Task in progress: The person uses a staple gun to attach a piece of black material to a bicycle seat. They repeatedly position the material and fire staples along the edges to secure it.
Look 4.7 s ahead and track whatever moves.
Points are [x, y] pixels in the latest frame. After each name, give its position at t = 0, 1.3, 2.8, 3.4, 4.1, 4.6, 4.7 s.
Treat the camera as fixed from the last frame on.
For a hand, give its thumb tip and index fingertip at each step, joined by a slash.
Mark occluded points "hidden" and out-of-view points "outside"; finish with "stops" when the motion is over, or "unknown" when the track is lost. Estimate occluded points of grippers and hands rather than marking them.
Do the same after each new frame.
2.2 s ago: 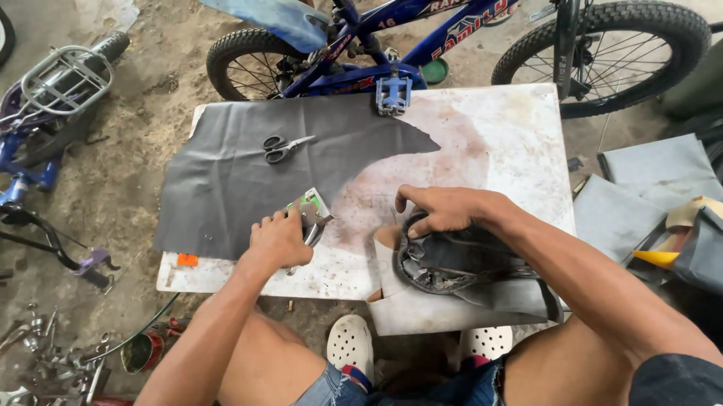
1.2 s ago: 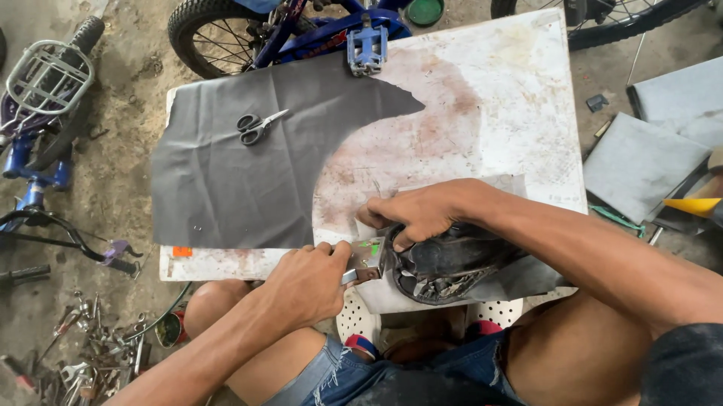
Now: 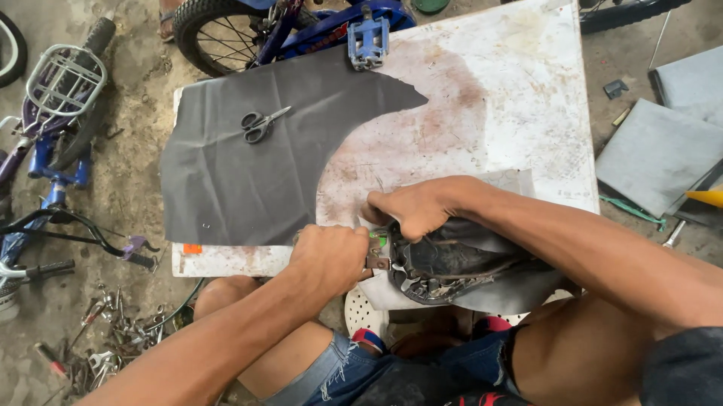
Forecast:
metal staple gun with green marks: [356, 250] [376, 252] [300, 204] stops
bicycle seat with black cover: [461, 263] [466, 262] [413, 339] [387, 324] [329, 357] [365, 275] [374, 243]
left hand: [369, 273]/[350, 249] [362, 257]/[361, 256] [318, 277]/[306, 256] [354, 321]/[335, 290] [257, 388]/[233, 328] [319, 273]/[299, 253] [332, 259]/[310, 244]
right hand: [417, 239]/[383, 221] [401, 241]/[379, 216] [415, 318]/[362, 292] [388, 309]/[342, 276] [362, 304]/[342, 259] [364, 280]/[378, 200] [400, 261]/[401, 178]

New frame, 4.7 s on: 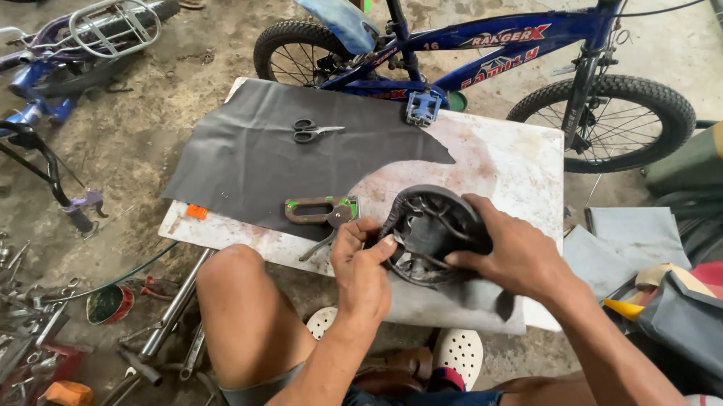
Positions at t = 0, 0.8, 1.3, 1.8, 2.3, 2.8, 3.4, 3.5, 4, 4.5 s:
metal staple gun with green marks: [323, 212] [329, 207] [375, 289] [382, 276] [385, 271] [384, 277] [383, 277] [390, 269] [338, 242] [340, 193]
bicycle seat with black cover: [435, 239] [466, 228] [464, 233] [461, 236] [467, 237] [472, 234] [472, 234] [474, 230] [461, 232] [466, 226]
left hand: [393, 243]/[377, 225] [330, 225]/[327, 200] [400, 289]/[382, 291] [409, 278]/[387, 284] [420, 271]/[378, 280] [408, 277]/[381, 276] [394, 273]/[378, 273] [406, 276]/[381, 274] [365, 263]/[335, 245] [367, 212]/[357, 188]
right hand: [454, 258]/[469, 198] [474, 215]/[457, 196] [462, 219]/[453, 193] [465, 221]/[453, 201] [453, 225]/[457, 208] [452, 226]/[446, 215] [457, 228]/[444, 213] [457, 226]/[446, 213] [465, 220]/[441, 199] [515, 230]/[525, 206]

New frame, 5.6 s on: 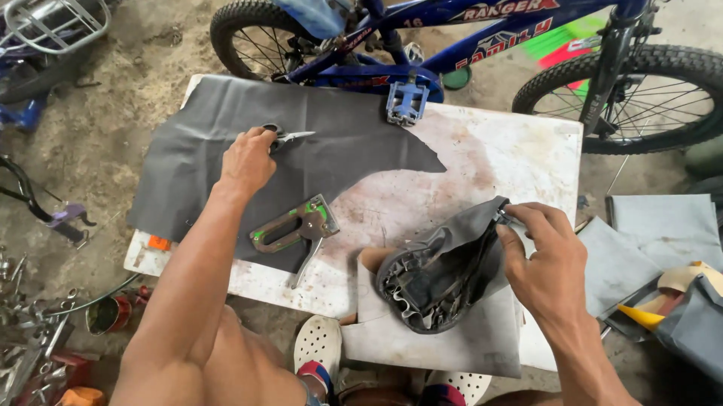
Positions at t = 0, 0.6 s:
bicycle seat with black cover: [443, 268] [436, 282]
right hand: [503, 229]/[509, 207] [485, 254]/[492, 235]

